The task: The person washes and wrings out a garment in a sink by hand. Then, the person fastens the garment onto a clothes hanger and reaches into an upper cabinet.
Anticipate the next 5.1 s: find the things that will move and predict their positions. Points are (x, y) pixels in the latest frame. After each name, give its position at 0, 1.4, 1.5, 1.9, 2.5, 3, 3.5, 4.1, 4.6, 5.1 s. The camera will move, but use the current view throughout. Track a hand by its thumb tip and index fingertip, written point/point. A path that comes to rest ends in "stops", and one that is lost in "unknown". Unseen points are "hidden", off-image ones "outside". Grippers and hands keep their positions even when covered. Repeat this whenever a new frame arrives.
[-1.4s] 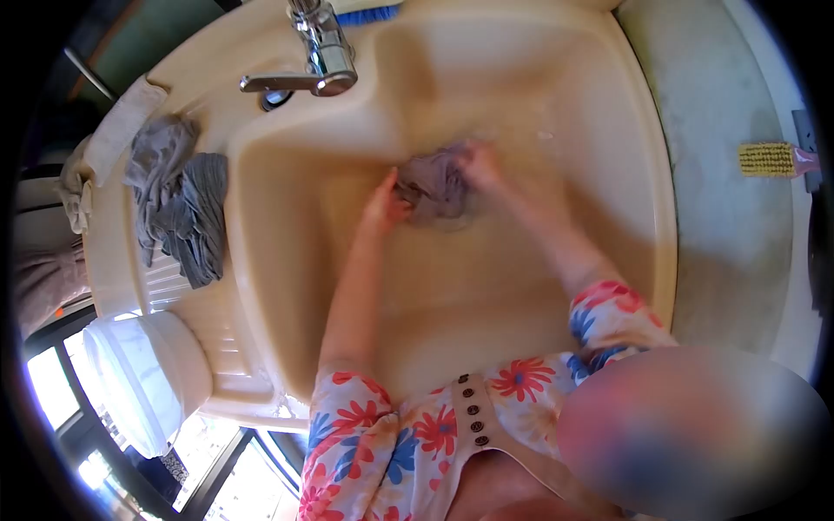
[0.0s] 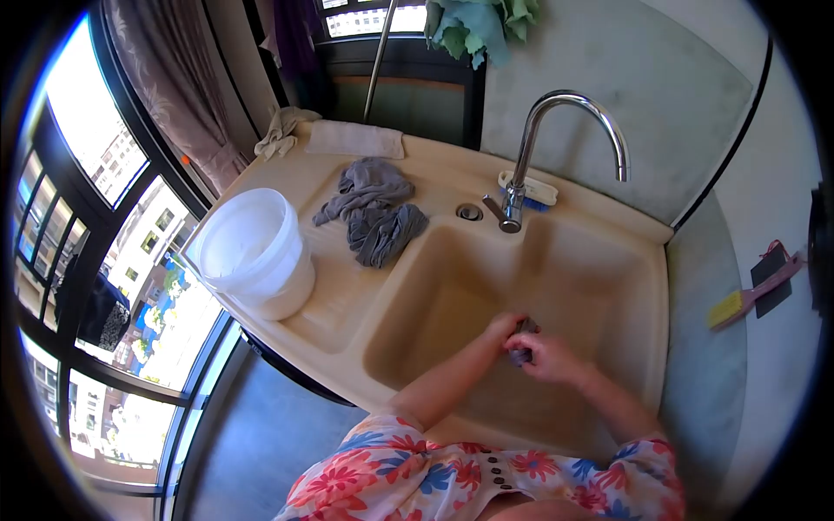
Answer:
light purple cloth: (524, 341) (549, 322) (547, 329) (539, 321) (535, 317) (571, 266) (554, 167) (560, 194) stops
white scrub brush with blue bristles: (529, 191) (529, 191) (529, 191) (529, 191) (529, 191) (529, 191) (517, 184) (503, 176) (553, 224) (568, 339)
left hand: (526, 306)/(534, 319) (560, 324)/(557, 333) (562, 326)/(558, 332) (541, 334)/(530, 330) (539, 293)/(533, 295) (478, 255)/(474, 257) (462, 163)/(465, 165) (465, 262)/(466, 259) (481, 286)/(481, 284) (572, 349)/(570, 319)
right hand: (523, 363)/(515, 349) (557, 263)/(548, 266) (578, 279)/(565, 285) (543, 278)/(542, 290) (550, 324)/(548, 325) (664, 246)/(657, 244) (652, 60)/(648, 65) (537, 197)/(540, 188) (563, 251)/(571, 248) (557, 369)/(559, 357)

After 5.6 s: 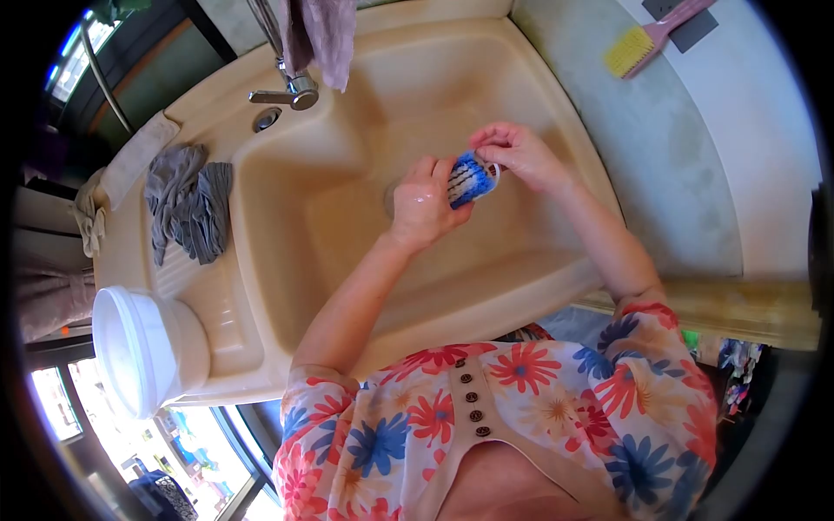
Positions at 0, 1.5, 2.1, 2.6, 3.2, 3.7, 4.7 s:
white scrub brush with blue bristles: (470, 180) (487, 211) (520, 178) (635, 161) (666, 150) (671, 89) (653, 51)
pink brush with yellow bristles: (654, 34) (654, 34) (654, 34) (670, 25) (655, 13) (646, 2) (653, 0)
left hand: (466, 201)/(454, 158) (486, 160)/(483, 153) (515, 142)/(521, 133) (669, 43)/(651, 21) (667, 18)/(653, 6) outside (677, 14)/(661, 8)
right hand: (480, 150)/(473, 143) (499, 171)/(489, 172) (549, 139)/(544, 142) (669, 95)/(662, 96) (705, 84)/(698, 83) (710, 10)/(702, 10) (716, 22)/(718, 27)

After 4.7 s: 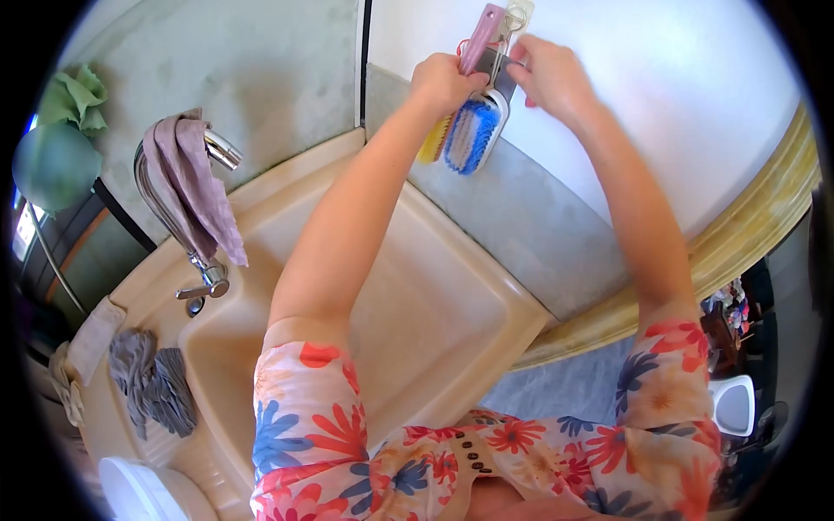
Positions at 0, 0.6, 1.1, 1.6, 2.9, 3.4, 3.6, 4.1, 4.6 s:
pink brush with yellow bristles: (461, 81) (470, 63) (472, 71) (472, 74) (465, 121) stops
plain gray garment: (132, 363) (132, 363) (132, 363) (132, 363) (130, 363) (129, 382) (240, 374) (332, 336) (327, 371)
left hand: (484, 81)/(471, 82) (450, 85)/(449, 85) (447, 105)/(447, 88) (445, 124)/(449, 74) (146, 376)/(130, 363) (90, 404)/(91, 381) (186, 380)/(197, 348) (312, 362)/(295, 357) (297, 352)/(316, 358)
right hand: (516, 66)/(521, 67) (496, 125)/(498, 129) (449, 184)/(450, 186) (450, 193)/(452, 195) (363, 327)/(368, 328) (294, 361)/(273, 334) (291, 364)/(274, 349) (368, 321)/(371, 309) (311, 362)/(315, 352)

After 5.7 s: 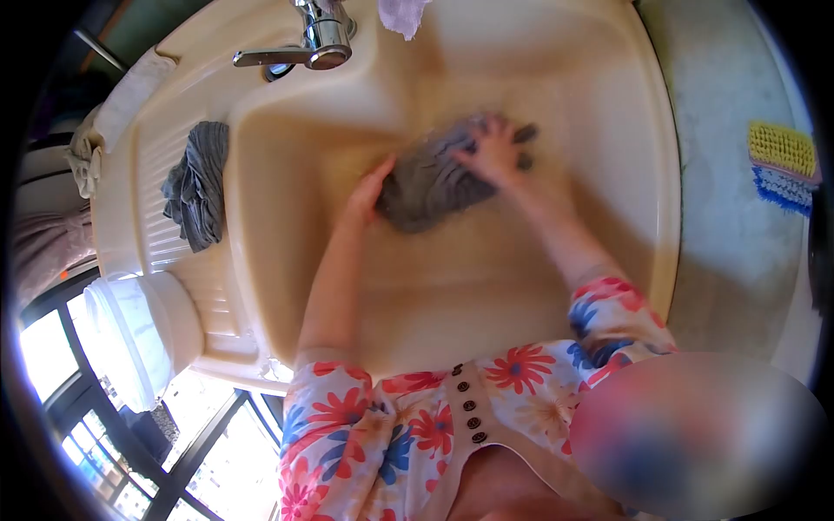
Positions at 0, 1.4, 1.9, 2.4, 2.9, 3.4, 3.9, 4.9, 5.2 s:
plain gray garment: (440, 176) (442, 157) (428, 178) (437, 153) (429, 191) (440, 150) (427, 182) (491, 189) (511, 154)
left hand: (397, 158)/(401, 166) (372, 171)/(352, 161) (377, 144)/(404, 167) (348, 157)/(352, 172) (397, 162)/(414, 160) (361, 155)/(348, 167) (393, 145)/(383, 146) (402, 199)/(397, 186) (397, 199)/(395, 187)
right hand: (462, 152)/(474, 127) (512, 107)/(523, 93) (410, 178)/(417, 160) (497, 111)/(509, 100) (384, 183)/(395, 176) (499, 101)/(514, 91) (471, 153)/(478, 146) (522, 166)/(523, 156) (526, 232)/(525, 211)

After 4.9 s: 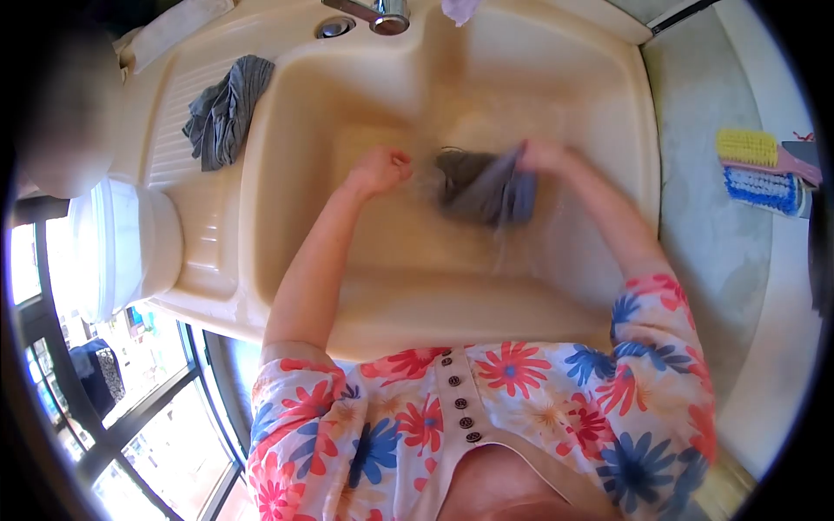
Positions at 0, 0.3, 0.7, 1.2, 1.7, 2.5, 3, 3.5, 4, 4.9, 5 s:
plain gray garment: (487, 186) (506, 162) (490, 136) (508, 141) (494, 197) (471, 148) (463, 150) (446, 166) (469, 164) (451, 165) (449, 158)
left hand: (409, 173)/(405, 163) (405, 170)/(404, 162) (409, 168)/(404, 160) (415, 169)/(410, 159) (470, 163)/(488, 201) (441, 139)/(461, 135) (428, 134)/(463, 118) (470, 178)/(457, 164) (461, 141)/(493, 134) (479, 190)/(451, 166) (463, 186)/(429, 156)
right hand: (519, 169)/(520, 163) (513, 232)/(514, 215) (517, 186)/(524, 171) (532, 178)/(536, 165) (520, 195)/(517, 179) (508, 101)/(487, 95) (501, 101)/(442, 87) (423, 130)/(429, 125) (490, 92)/(425, 80) (431, 131)/(436, 126) (439, 122)/(442, 122)

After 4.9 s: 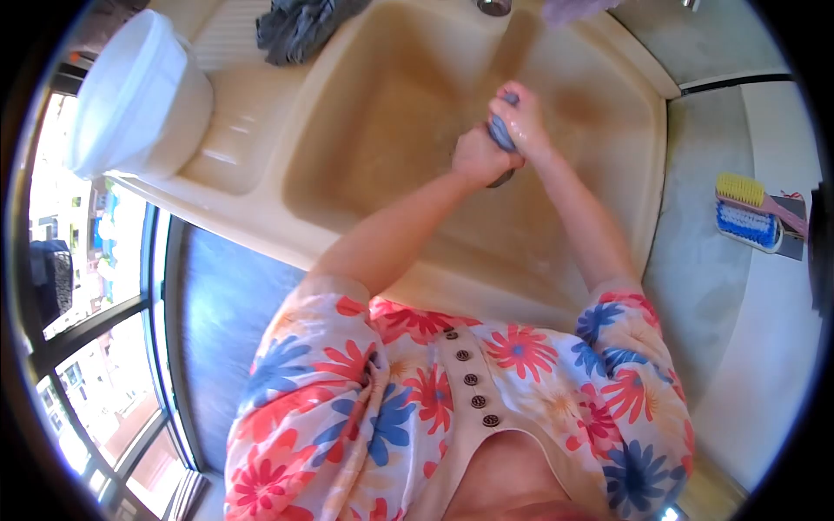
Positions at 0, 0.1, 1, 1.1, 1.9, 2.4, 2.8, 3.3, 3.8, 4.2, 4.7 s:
plain gray garment: (500, 135) (497, 131) outside stops
round metal drain stopper: hidden hidden (476, 159) (477, 155) outside outside outside outside hidden hidden hidden
left hand: (517, 164)/(495, 140) (500, 159)/(476, 126) (334, 1)/outside (344, 16)/outside (329, 15)/(310, 15) stops
right hand: (490, 102)/(496, 101) (497, 99)/(497, 101) (470, 161)/(480, 151) (477, 156)/(487, 154) outside (472, 170)/(471, 156) (470, 186)/(469, 165) (471, 165)/(480, 149) (483, 156)/(486, 149) (493, 152)/(490, 152) (495, 150)/(492, 153)

